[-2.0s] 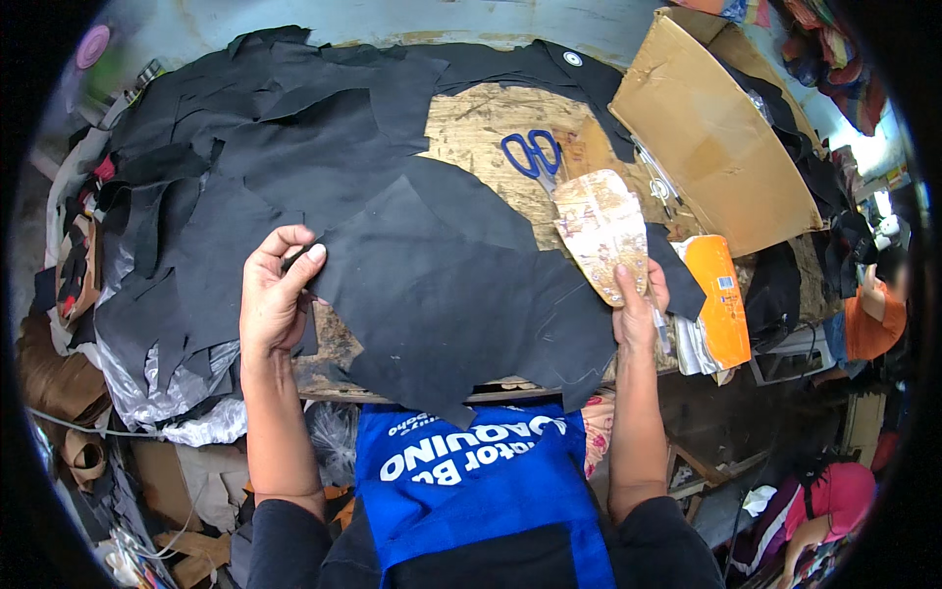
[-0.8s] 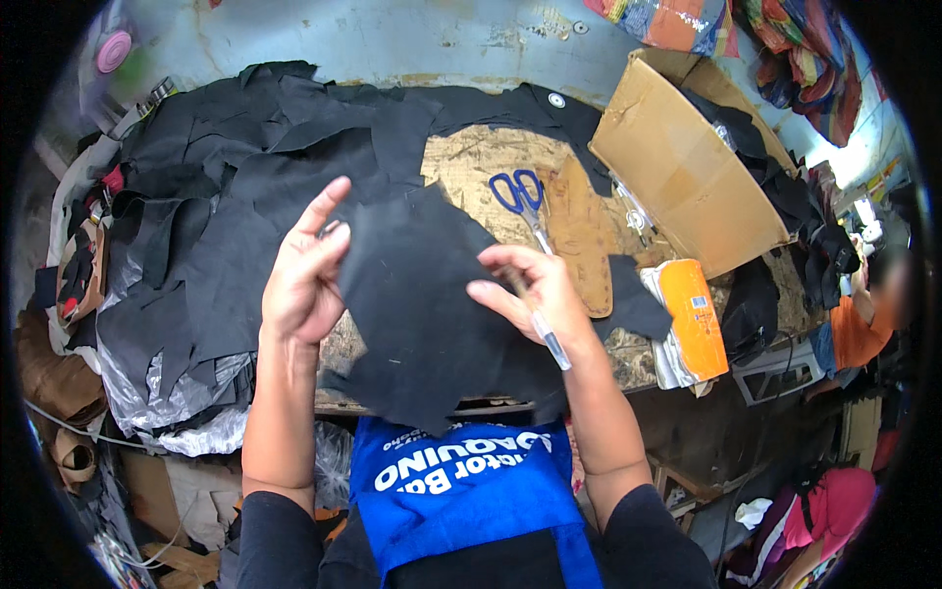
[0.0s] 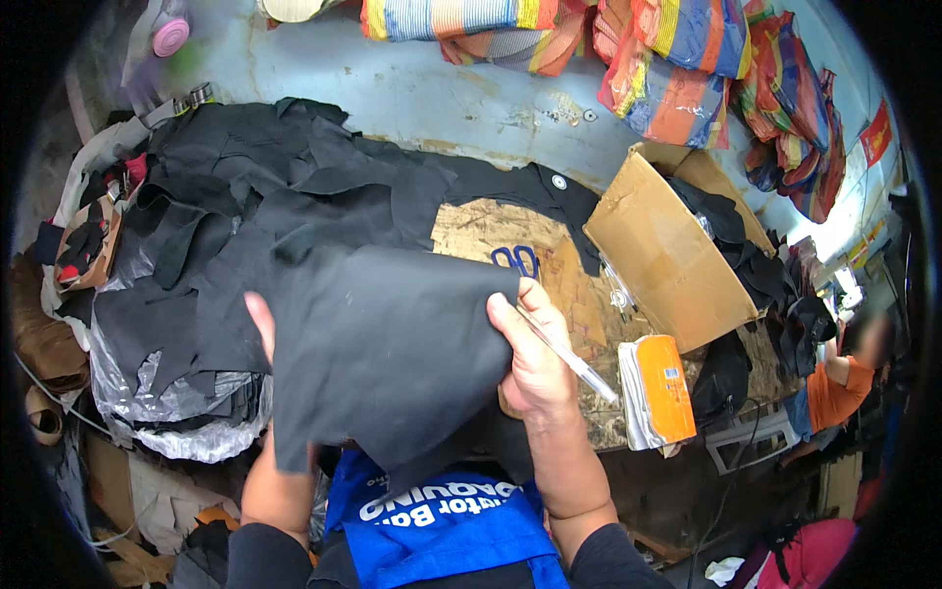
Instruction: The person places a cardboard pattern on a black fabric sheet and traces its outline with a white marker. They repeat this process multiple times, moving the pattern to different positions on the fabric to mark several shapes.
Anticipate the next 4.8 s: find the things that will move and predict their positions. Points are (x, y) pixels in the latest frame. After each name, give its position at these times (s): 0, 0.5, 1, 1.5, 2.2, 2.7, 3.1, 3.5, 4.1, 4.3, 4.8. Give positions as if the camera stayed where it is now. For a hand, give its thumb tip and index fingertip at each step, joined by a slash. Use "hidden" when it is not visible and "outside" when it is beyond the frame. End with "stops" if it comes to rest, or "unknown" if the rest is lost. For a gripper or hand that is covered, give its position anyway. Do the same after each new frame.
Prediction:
large black leather sheet: (395, 350) (395, 311) (382, 323) (359, 341) (377, 371) (351, 354) (340, 351) (323, 348) (384, 358) (383, 367) (377, 375)
wide tongue-shaped cardboard pattern: (498, 393) (498, 393) (498, 393) (498, 393) (498, 393) (498, 393) (498, 393) (498, 393) (498, 393) (498, 393) (521, 360)
clear marking pen: (567, 356) (592, 359) (599, 361) (544, 355) (556, 372) (549, 401) (511, 451) (565, 341) (502, 379) (501, 405) (544, 393)
left hand: (244, 302)/(346, 270) (348, 359)/(328, 284) (323, 355)/(307, 234) (320, 335)/(302, 248) (282, 310)/(355, 312) (258, 332)/(321, 308) (260, 337)/(327, 309) (246, 323)/(297, 321) (372, 309)/(361, 242) (447, 421)/(430, 371) (355, 404)/(337, 364)
right hand: (495, 302)/(491, 283) (535, 292)/(533, 245) (532, 288)/(555, 237) (424, 354)/(449, 258) (440, 361)/(455, 287) (447, 366)/(466, 296) (424, 398)/(427, 382) (530, 303)/(484, 304) (464, 356)/(484, 335) (478, 375)/(499, 356) (526, 376)/(573, 355)

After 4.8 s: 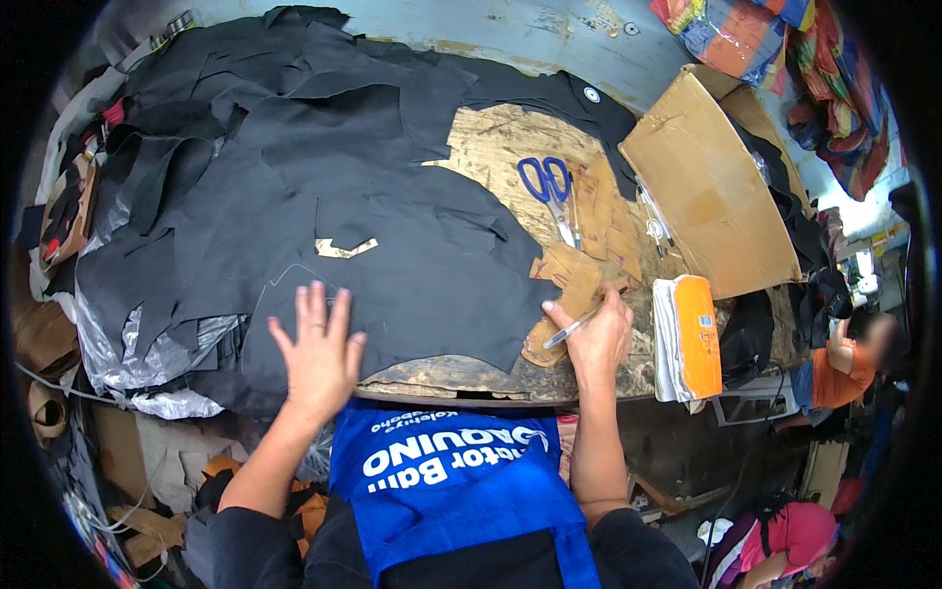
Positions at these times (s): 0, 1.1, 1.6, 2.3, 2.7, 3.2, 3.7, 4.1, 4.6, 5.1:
wide tongue-shaped cardboard pattern: (565, 299) (623, 317) (463, 306) (458, 305) (459, 305) (462, 304) (456, 298) (458, 298) (477, 303) (451, 304)
clear marking pen: (571, 328) (662, 367) (572, 311) (554, 336) (555, 336) (559, 335) (487, 306) (477, 316) (425, 266) (457, 227)
left hand: (358, 339)/(337, 294) (486, 430)/(490, 397) (490, 421)/(493, 379) (494, 425)/(499, 366) (495, 426)/(500, 369) (496, 425)/(502, 365) (485, 429)/(502, 370) (486, 428)/(503, 373) (488, 428)/(504, 369) (493, 416)/(501, 352)
right hand: (553, 308)/(606, 288) (639, 326)/(671, 322) (533, 280)/(547, 274) (528, 317)/(540, 309) (530, 315)/(540, 308) (536, 310)/(539, 300) (440, 333)/(445, 330) (435, 343)/(442, 336) (397, 301)/(409, 300) (424, 250)/(434, 250)

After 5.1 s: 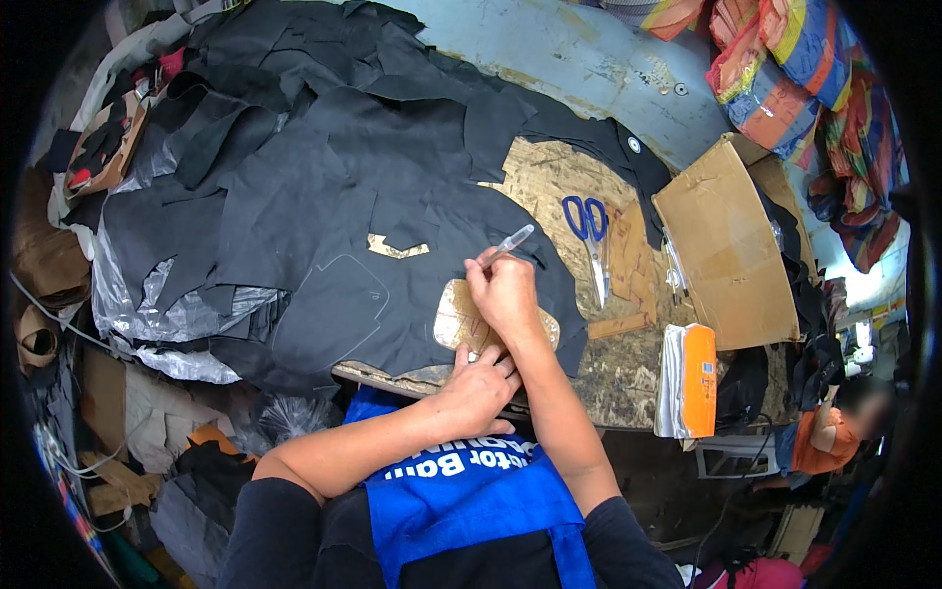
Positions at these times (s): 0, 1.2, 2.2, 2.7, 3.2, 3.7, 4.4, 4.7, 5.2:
wide tongue-shaped cardboard pattern: (483, 318) (478, 311) (498, 317) (506, 319) (480, 375) (481, 371) (622, 355) (699, 377) (699, 377)
clear marking pen: (503, 247) (527, 258) (575, 362) (488, 395) (502, 276) (497, 275) (655, 420) (707, 402) (564, 346)
left hand: (506, 428)/(523, 369) (506, 412)/(521, 346) (517, 344)/(524, 311) (515, 327)/(524, 302) (497, 433)/(520, 397) (490, 428)/(512, 400) (439, 382)/(439, 361) (301, 326)/(288, 301) (321, 336)/(286, 293)
right hand: (470, 263)/(479, 265) (491, 268)/(500, 268) (553, 341)/(562, 343) (446, 374)/(450, 368) (461, 276)/(461, 278) (458, 280)/(456, 282) (636, 382)/(657, 362) (709, 390)/(727, 389) (556, 322)/(578, 311)

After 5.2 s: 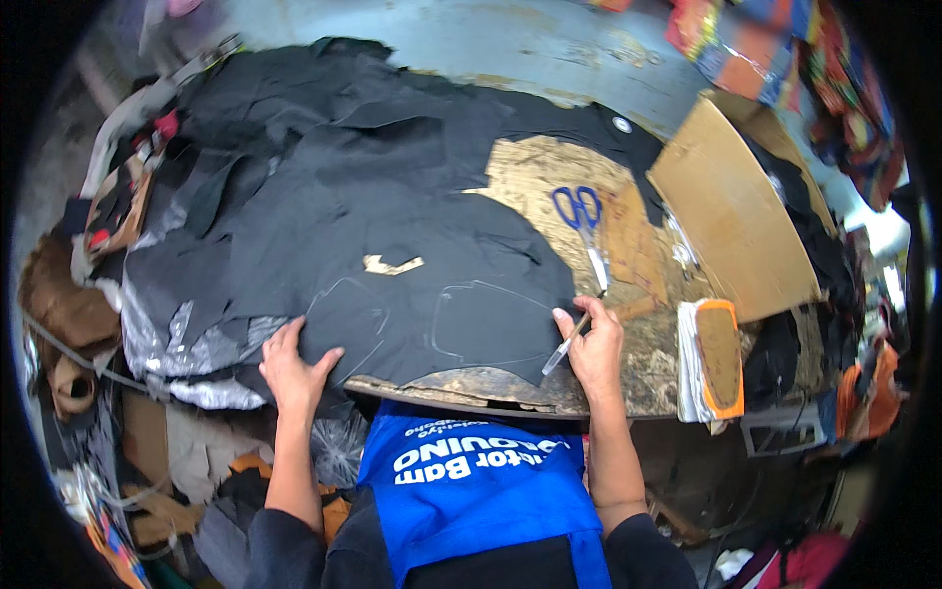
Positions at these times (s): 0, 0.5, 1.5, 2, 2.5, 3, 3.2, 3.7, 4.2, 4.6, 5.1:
large black leather sheet: (412, 324) (421, 325) (483, 298) (479, 334) (526, 101) (522, 117) stops
rounded black leather piece: hidden hidden hidden hidden (485, 240) (486, 246) (477, 252) (478, 249) (497, 303) (490, 322) (486, 326)
clear marking pen: (571, 339) (563, 321) (642, 331) (649, 372) (717, 147) (558, 320) (559, 318) (647, 327) (633, 373) (650, 328) (646, 283)
left hand: (335, 356)/(298, 320) (319, 336)/(308, 322) (328, 323)/(290, 259) (294, 338)/(305, 320) (367, 58)/(340, 25) (415, 243)/(406, 222) (397, 252)/(400, 231) (340, 274)/(337, 241) (373, 318)/(369, 287) (390, 337)/(381, 311) (396, 348)/(379, 313)
right hand: (559, 316)/(582, 302) (558, 302)/(570, 283) (631, 313)/(640, 297) (631, 342)/(643, 323) (706, 141)/(720, 137) (552, 310)/(575, 293) (562, 306)/(583, 291) (603, 293)/(608, 278) (613, 325)/(616, 315) (656, 293)/(666, 290) (641, 270)/(657, 257)

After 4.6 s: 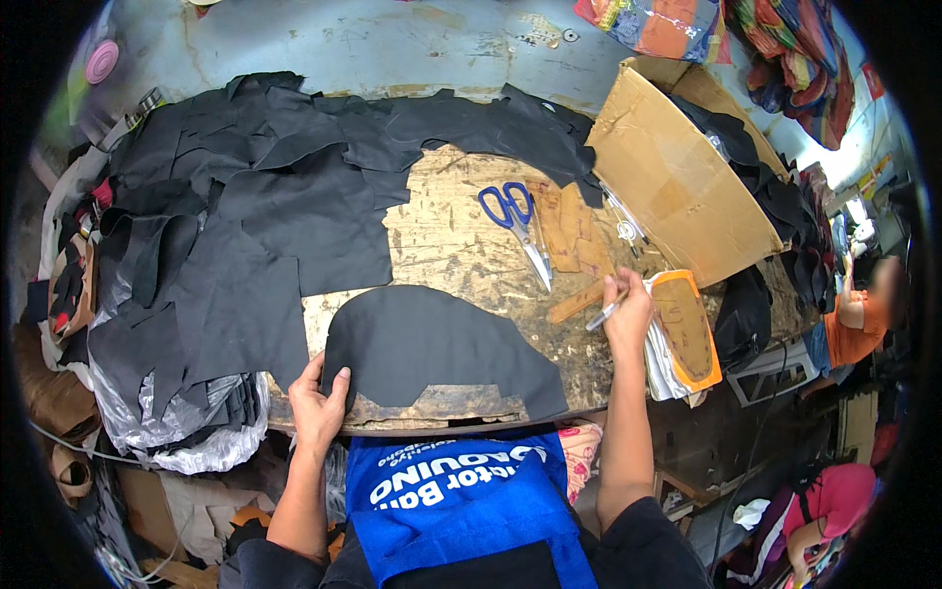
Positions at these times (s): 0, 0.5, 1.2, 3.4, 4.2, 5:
rounded black leather piece: (434, 342) (431, 348) (416, 352) stops
narrow curved cardboard pattern: (577, 228) (568, 223) (485, 345) (347, 382) (378, 368) (379, 376)
clear marking pen: (606, 312) (594, 268) (552, 363) (376, 352) (457, 324) (471, 362)
left hand: (342, 373)/(330, 348) (350, 383)/(328, 351) (343, 378)/(319, 350) (454, 437)/(442, 389) (443, 436)/(432, 373) (433, 339)/(431, 337)
right hand: (605, 277)/(617, 270) (586, 255)/(600, 239) (529, 352)/(534, 328) (349, 389)/(355, 384) (420, 342)/(428, 339) (425, 384)/(430, 377)

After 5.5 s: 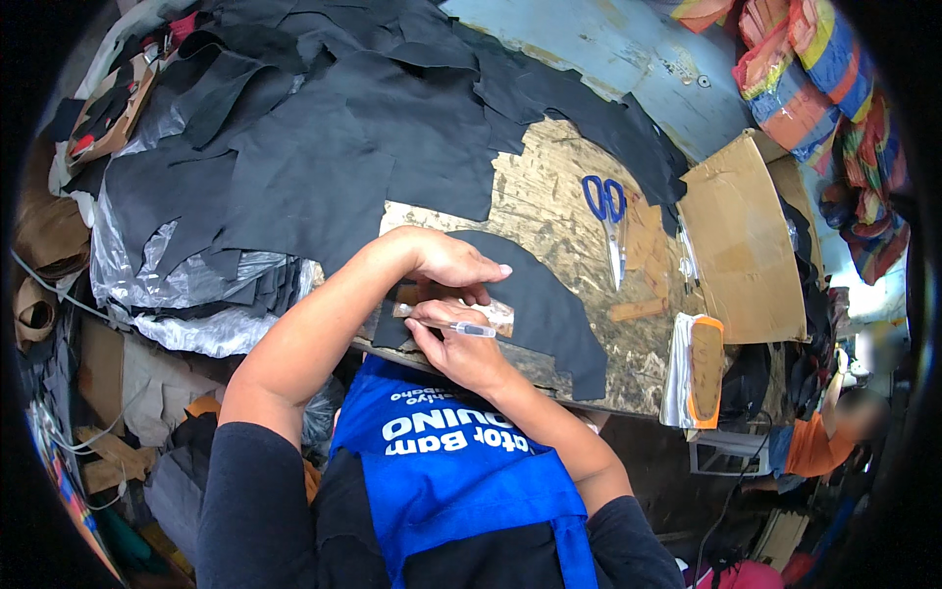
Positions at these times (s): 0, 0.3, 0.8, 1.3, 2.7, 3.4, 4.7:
narrow curved cardboard pattern: (456, 300) (455, 306) (408, 327) (452, 289) (484, 265) (484, 260) (512, 274)
clear marking pen: (452, 325) (549, 335) (557, 338) (582, 332) (480, 222) (575, 246) (480, 265)
left hand: (509, 268)/(487, 286) (505, 283)/(493, 276) (435, 415)/(430, 349) (478, 380)/(472, 310) (513, 347)/(514, 293) (508, 347)/(504, 280) (521, 214)/(494, 245)
right hand: (414, 324)/(419, 318) (512, 332)/(519, 331) (509, 323)/(517, 323) (536, 312)/(536, 314) (438, 238)/(444, 240) (531, 253)/(536, 255) (442, 268)/(447, 265)

